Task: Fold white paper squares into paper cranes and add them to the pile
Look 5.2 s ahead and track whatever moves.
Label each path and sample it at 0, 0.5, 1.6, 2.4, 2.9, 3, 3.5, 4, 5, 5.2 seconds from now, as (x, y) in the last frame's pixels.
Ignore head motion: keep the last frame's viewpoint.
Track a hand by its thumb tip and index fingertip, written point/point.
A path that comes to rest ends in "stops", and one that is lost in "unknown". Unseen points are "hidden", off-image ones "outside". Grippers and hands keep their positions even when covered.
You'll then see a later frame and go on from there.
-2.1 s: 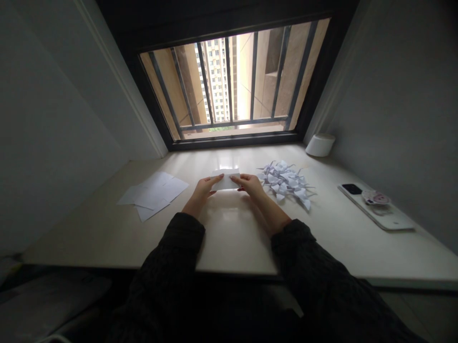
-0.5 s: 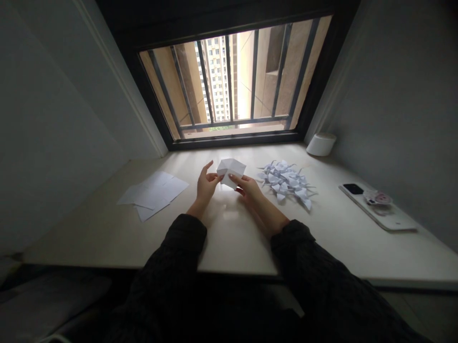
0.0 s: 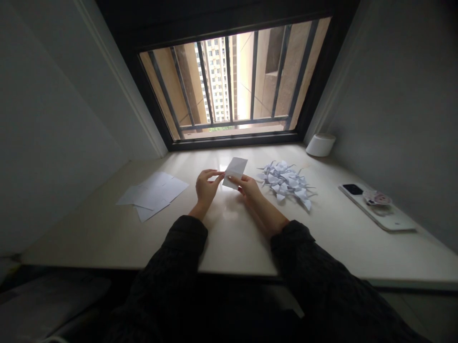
folded white paper square: (235, 171) (233, 171) (228, 178) (235, 176) (237, 175) (237, 175) (234, 176) (230, 175) (228, 178) (226, 177)
left hand: (225, 175)/(223, 172) (222, 173)/(223, 165) (223, 173)/(216, 164) (225, 177)/(226, 172) (232, 180)/(231, 177) (231, 179)/(230, 175) (227, 176)/(226, 173) (223, 172)/(223, 172) stops
right hand: (229, 177)/(229, 174) (228, 178)/(229, 177) (226, 180)/(226, 180) (231, 176)/(232, 175) (230, 176)/(232, 176) (230, 176)/(232, 177) (230, 177)/(232, 178) (228, 179)/(240, 159) (224, 181)/(225, 171) (223, 184)/(223, 172)

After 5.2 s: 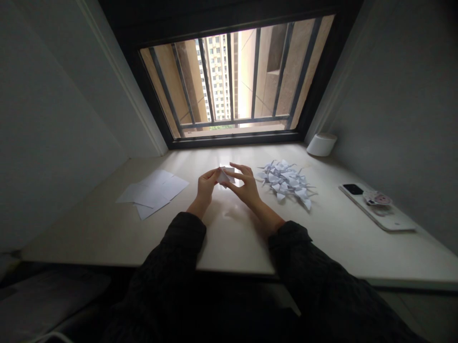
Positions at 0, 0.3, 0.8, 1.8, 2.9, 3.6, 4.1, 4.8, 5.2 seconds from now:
folded white paper square: (226, 175) (223, 175) (223, 174) (227, 177) (235, 176) stops
left hand: (221, 169)/(223, 168) (218, 167)/(220, 167) (218, 167)/(219, 166) (220, 169)/(221, 169) (231, 174)/(230, 171) stops
right hand: (223, 182)/(223, 170) (224, 181)/(224, 176) (228, 176)/(229, 174) (223, 182)/(222, 169) (238, 168)/(237, 166) (238, 169)/(237, 167) (238, 169)/(237, 167) (233, 172)/(236, 166) (231, 175)/(232, 178)

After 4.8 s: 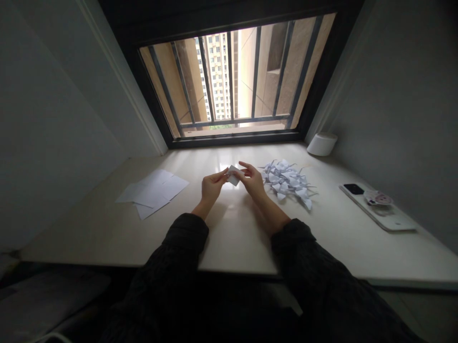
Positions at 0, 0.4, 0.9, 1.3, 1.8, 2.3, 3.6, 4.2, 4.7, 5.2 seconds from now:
folded white paper square: (233, 175) (235, 174) (235, 175) (235, 176) (232, 176) (231, 174) (228, 169) (229, 169) (223, 168) (230, 169)
left hand: (230, 176)/(227, 169) (230, 175)/(227, 168) (230, 176)/(227, 168) (230, 177)/(228, 169) (229, 175)/(227, 169) (229, 175)/(223, 166) (229, 176)/(229, 180) (230, 176)/(230, 179) (224, 174)/(225, 179) (231, 175)/(232, 182)
right hand: (234, 171)/(236, 165) (231, 175)/(232, 177) (232, 176)/(232, 177) (232, 176)/(234, 178) (236, 173)/(234, 176) (237, 171)/(236, 174) (229, 178)/(230, 180) (232, 176)/(233, 179) (241, 169)/(240, 171) (238, 171)/(238, 175)

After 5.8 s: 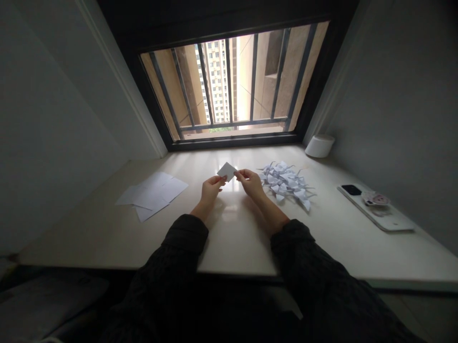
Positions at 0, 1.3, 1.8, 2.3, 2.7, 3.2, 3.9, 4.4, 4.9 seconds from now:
right hand: (235, 172)/(235, 176) (235, 172)/(236, 176) (236, 172)/(235, 177) (228, 180)/(230, 171) (226, 184)/(228, 174) (226, 182)/(228, 177) (236, 171)/(235, 173) (233, 174)/(233, 170) (236, 170)/(236, 169)

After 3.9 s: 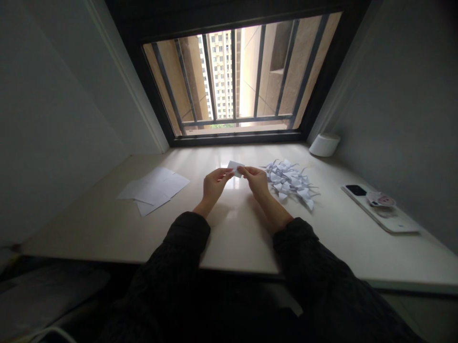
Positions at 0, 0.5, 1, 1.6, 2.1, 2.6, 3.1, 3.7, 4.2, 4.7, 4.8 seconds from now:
left hand: (233, 173)/(231, 169) (230, 172)/(229, 167) (235, 175)/(233, 170) (228, 171)/(226, 167) (229, 171)/(227, 166) (227, 170)/(225, 165) (229, 170)/(226, 166) (231, 172)/(224, 163) (231, 171)/(226, 166) (232, 172)/(230, 168) (233, 172)/(230, 169)

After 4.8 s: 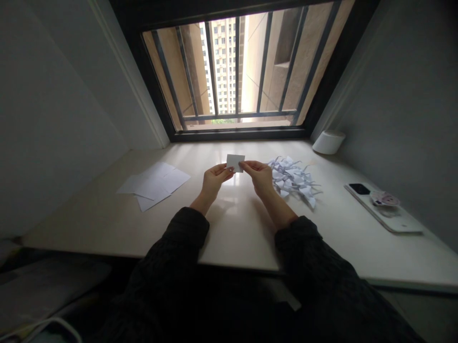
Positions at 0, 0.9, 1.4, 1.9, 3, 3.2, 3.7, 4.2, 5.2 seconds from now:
left hand: (234, 168)/(232, 165) (235, 170)/(231, 166) (233, 169)/(230, 166) (232, 169)/(230, 167) (240, 176)/(237, 175) (234, 169)/(234, 171) (226, 166)/(226, 166) (232, 171)/(233, 162) (235, 171)/(234, 162)

